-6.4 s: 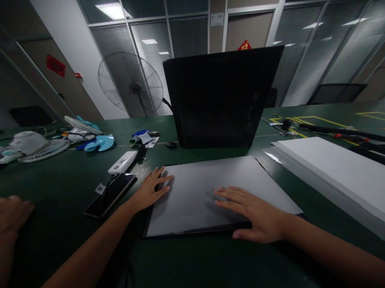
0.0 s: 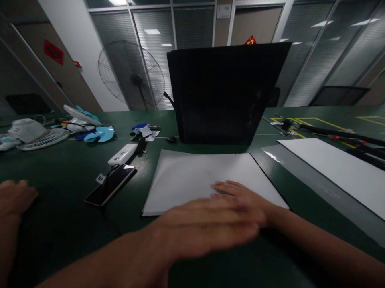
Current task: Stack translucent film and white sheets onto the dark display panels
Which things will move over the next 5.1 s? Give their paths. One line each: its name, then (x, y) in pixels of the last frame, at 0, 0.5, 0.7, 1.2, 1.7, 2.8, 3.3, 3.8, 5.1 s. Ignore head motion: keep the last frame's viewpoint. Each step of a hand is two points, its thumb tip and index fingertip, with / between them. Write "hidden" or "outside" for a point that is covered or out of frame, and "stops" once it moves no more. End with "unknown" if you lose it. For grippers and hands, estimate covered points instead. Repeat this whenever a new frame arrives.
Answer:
opaque white sheet: (340, 167) (340, 167) (336, 167) (332, 166) (319, 120) (219, 178) (216, 182) (211, 180) (209, 182)
glossy translucent film sheet: (322, 186) (322, 186) (322, 186) (322, 186) (322, 186) (322, 186) (322, 186) (322, 186) (327, 179)
right hand: (226, 220)/(211, 196) (253, 166)/(249, 155) unknown

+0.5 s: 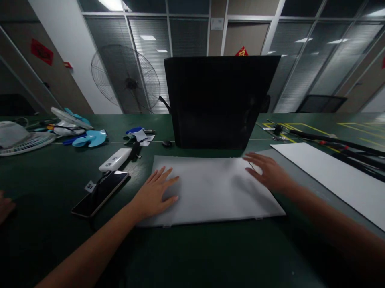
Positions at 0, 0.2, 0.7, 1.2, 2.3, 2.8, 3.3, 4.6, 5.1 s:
opaque white sheet: (334, 173) (328, 171) (321, 170) (308, 127) (217, 185) (214, 188) (209, 187) stops
left hand: (178, 198)/(179, 179) (177, 199)/(179, 180) (178, 198)/(179, 180) (176, 197)/(178, 180) (169, 181)/(164, 168) (164, 175)/(161, 167) (157, 175)/(155, 168) (158, 179)/(159, 174) (159, 179)/(158, 172)

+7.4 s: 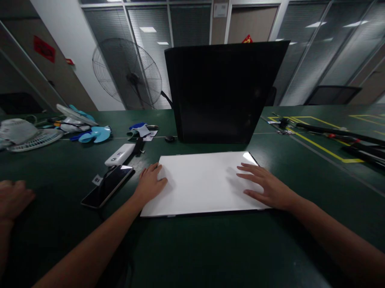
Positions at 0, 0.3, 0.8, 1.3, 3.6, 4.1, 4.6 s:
dark display panel: hidden hidden hidden (206, 208) hidden hidden (262, 196)
opaque white sheet: (209, 182) (209, 182) (209, 182) (212, 178) hidden hidden (300, 156)
glossy translucent film sheet: (209, 182) (209, 182) (209, 182) (212, 178) hidden hidden (310, 158)
left hand: (163, 179)/(162, 167) (164, 179)/(163, 164) (164, 179)/(166, 167) (153, 172)/(161, 165) (165, 178)/(166, 168) (165, 177)/(166, 168) (164, 170)/(166, 166)
right hand: (246, 192)/(236, 176) (240, 221)/(223, 189) (239, 215)/(233, 209) (256, 217)/(240, 211) unknown

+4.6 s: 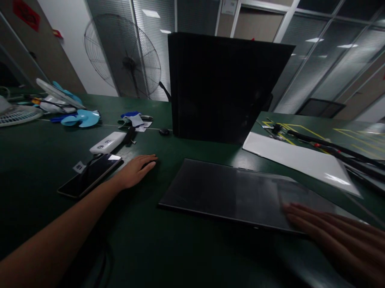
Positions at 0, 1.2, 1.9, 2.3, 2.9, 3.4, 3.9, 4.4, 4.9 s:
dark display panel: (253, 196) (205, 186) stops
opaque white sheet: (298, 159) (298, 159) (298, 159) (298, 159) (298, 159) (298, 159) (298, 159) (321, 159) (327, 163)
glossy translucent film sheet: (304, 162) (309, 166) (304, 147) (254, 173) (210, 181) (202, 180) (207, 181) (207, 182) (209, 185)
left hand: (155, 163)/(158, 159) (160, 172)/(161, 167) (161, 171)/(164, 164) (161, 169)/(163, 160) (165, 180)/(168, 166) (152, 171)/(163, 164) (157, 174)/(163, 165) (154, 172)/(162, 164) (156, 174)/(163, 165)
right hand: (309, 250)/(283, 227) (279, 162)/(278, 161) (293, 155)/(301, 154) (228, 198)/(228, 183) (202, 250)/(188, 201) (252, 165)/(249, 158) (274, 163)/(279, 159) (274, 164)/(279, 162) (280, 162)/(278, 162)

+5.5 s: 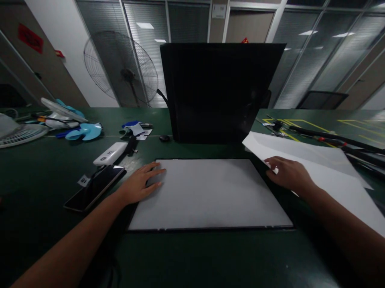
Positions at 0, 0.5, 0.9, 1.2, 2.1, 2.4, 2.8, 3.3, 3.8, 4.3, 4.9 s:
frosted translucent film sheet: hidden hidden hidden hidden (307, 163) (308, 162) (319, 174) (254, 180) (246, 179) (224, 191) (213, 187)
opaque white sheet: (319, 176) (260, 186) (239, 187) (232, 187) (206, 191) stops
right hand: (268, 170)/(268, 167) (235, 215)/(223, 204) (251, 173)/(249, 170) (258, 170)/(257, 170) (271, 164)/(274, 156) (274, 163)/(278, 162) (276, 164)/(279, 164) (236, 205)/(232, 197) (267, 168)/(266, 167) (246, 179)/(243, 169) (237, 182)/(235, 168)

